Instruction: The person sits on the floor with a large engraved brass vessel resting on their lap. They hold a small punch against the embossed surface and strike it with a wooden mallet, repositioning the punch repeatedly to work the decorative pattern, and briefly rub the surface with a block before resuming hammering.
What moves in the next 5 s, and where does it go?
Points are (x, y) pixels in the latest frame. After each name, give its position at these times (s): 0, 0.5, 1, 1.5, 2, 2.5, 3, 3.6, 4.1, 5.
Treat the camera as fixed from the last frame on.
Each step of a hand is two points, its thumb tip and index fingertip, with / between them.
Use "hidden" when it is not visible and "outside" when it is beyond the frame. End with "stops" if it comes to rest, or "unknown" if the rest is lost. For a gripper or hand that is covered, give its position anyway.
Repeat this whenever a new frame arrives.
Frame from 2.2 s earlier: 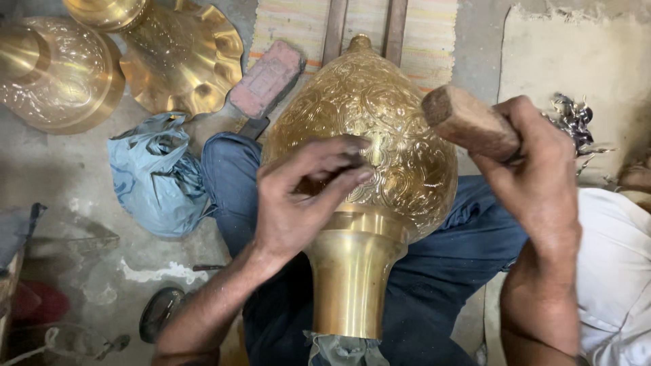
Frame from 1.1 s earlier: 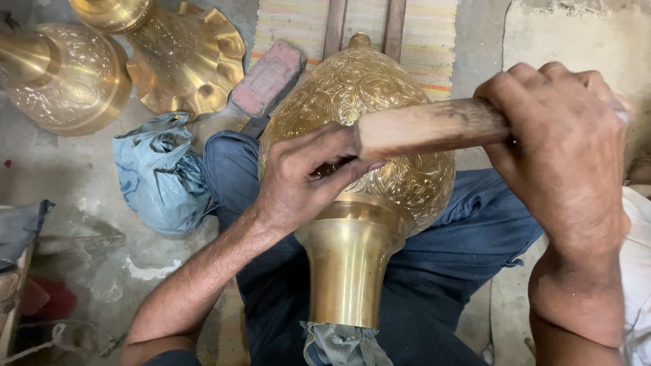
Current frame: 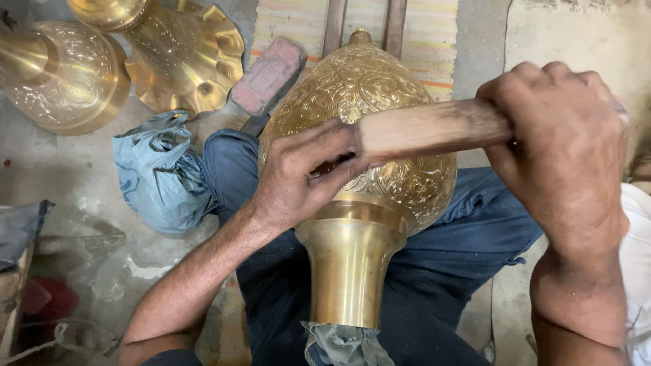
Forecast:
wooden mallet stick: (468, 124) (482, 117) (490, 100) (475, 112) (466, 125) (487, 118) (571, 117) (460, 139) (560, 148) (575, 151)
left hand: (374, 168)/(373, 140) (371, 166)/(372, 140) (372, 167)/(369, 144) (371, 167)/(371, 140) (372, 168)/(373, 140) (369, 166)/(376, 138) (367, 170)/(375, 138) (369, 166)/(380, 131) (370, 166)/(382, 129) (375, 166)/(387, 126)
right hand: (482, 128)/(494, 104) (478, 130)/(498, 101) (485, 133)/(495, 96) (479, 128)/(495, 110) (481, 128)/(495, 103) (475, 120)/(494, 98) (469, 119)/(496, 97) (479, 142)/(488, 128) (535, 116)/(548, 128) (574, 120)/(564, 127)

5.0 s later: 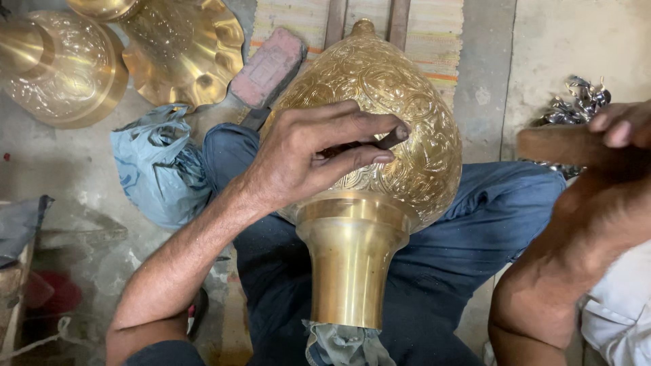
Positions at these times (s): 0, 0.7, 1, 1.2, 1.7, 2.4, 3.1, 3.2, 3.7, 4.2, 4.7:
wooden mallet stick: (585, 147) (490, 141) (596, 155) (583, 154) (491, 142) (479, 128) (484, 59) (542, 34) (480, 83) (490, 82) (467, 106)
small metal punch: (393, 138) (391, 140) (391, 146) (392, 139) (387, 140) (387, 133) (366, 131) (365, 128) (367, 129) (368, 128) (363, 137)
left hand: (378, 162)/(391, 122) (382, 162)/(395, 124) (378, 162)/(391, 125) (376, 162)/(389, 124) (381, 159)/(394, 119) (378, 147)/(387, 115) (364, 153)/(362, 115) stops
right hand: (585, 116)/(574, 123) (527, 148)/(533, 129) (626, 132)/(605, 142) (605, 122)/(599, 137) (510, 144)/(520, 134) (488, 139)/(509, 120) (502, 71)/(517, 48) (491, 79)/(509, 60) (469, 95)/(491, 72) (480, 100)/(504, 75) (481, 114)/(485, 83)

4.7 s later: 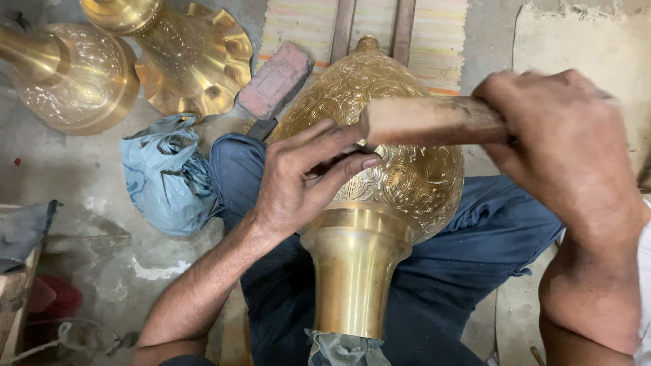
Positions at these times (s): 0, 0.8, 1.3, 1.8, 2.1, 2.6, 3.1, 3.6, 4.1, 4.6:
wooden mallet stick: (468, 120) (469, 114) (578, 75) (488, 92) (461, 109) (421, 106) (430, 107) (427, 100) (433, 100) (432, 127)
small metal punch: (366, 148) (363, 153) (358, 149) (360, 149) (343, 161) (345, 165) (346, 168) (348, 171) (346, 169) hidden
left hand: (370, 164)/(370, 124) (363, 172)/(355, 139) (361, 170)/(354, 136) (361, 168)/(355, 135) (358, 173)/(341, 145) (355, 180)/(336, 167) (356, 176)/(336, 174) (356, 179)/(340, 172) (355, 182)/(338, 172) (353, 184)/(333, 170)
right hand: (481, 128)/(484, 99) (467, 123)/(467, 85) (470, 110)/(482, 101) (478, 137)/(488, 98) (472, 124)/(477, 85) (466, 91)/(447, 58) (467, 96)/(449, 49) (471, 107)/(463, 62) (485, 119)/(475, 72) (486, 119)/(462, 75)

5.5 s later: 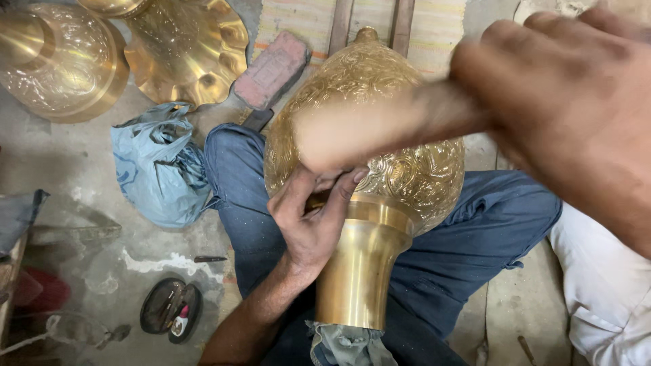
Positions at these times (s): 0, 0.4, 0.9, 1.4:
wooden mallet stick: (432, 112) (436, 112) (453, 103) (449, 127)
right hand: (487, 117)/(477, 71) (474, 125)/(474, 80) (500, 132)/(480, 82) (502, 126)/(489, 76)

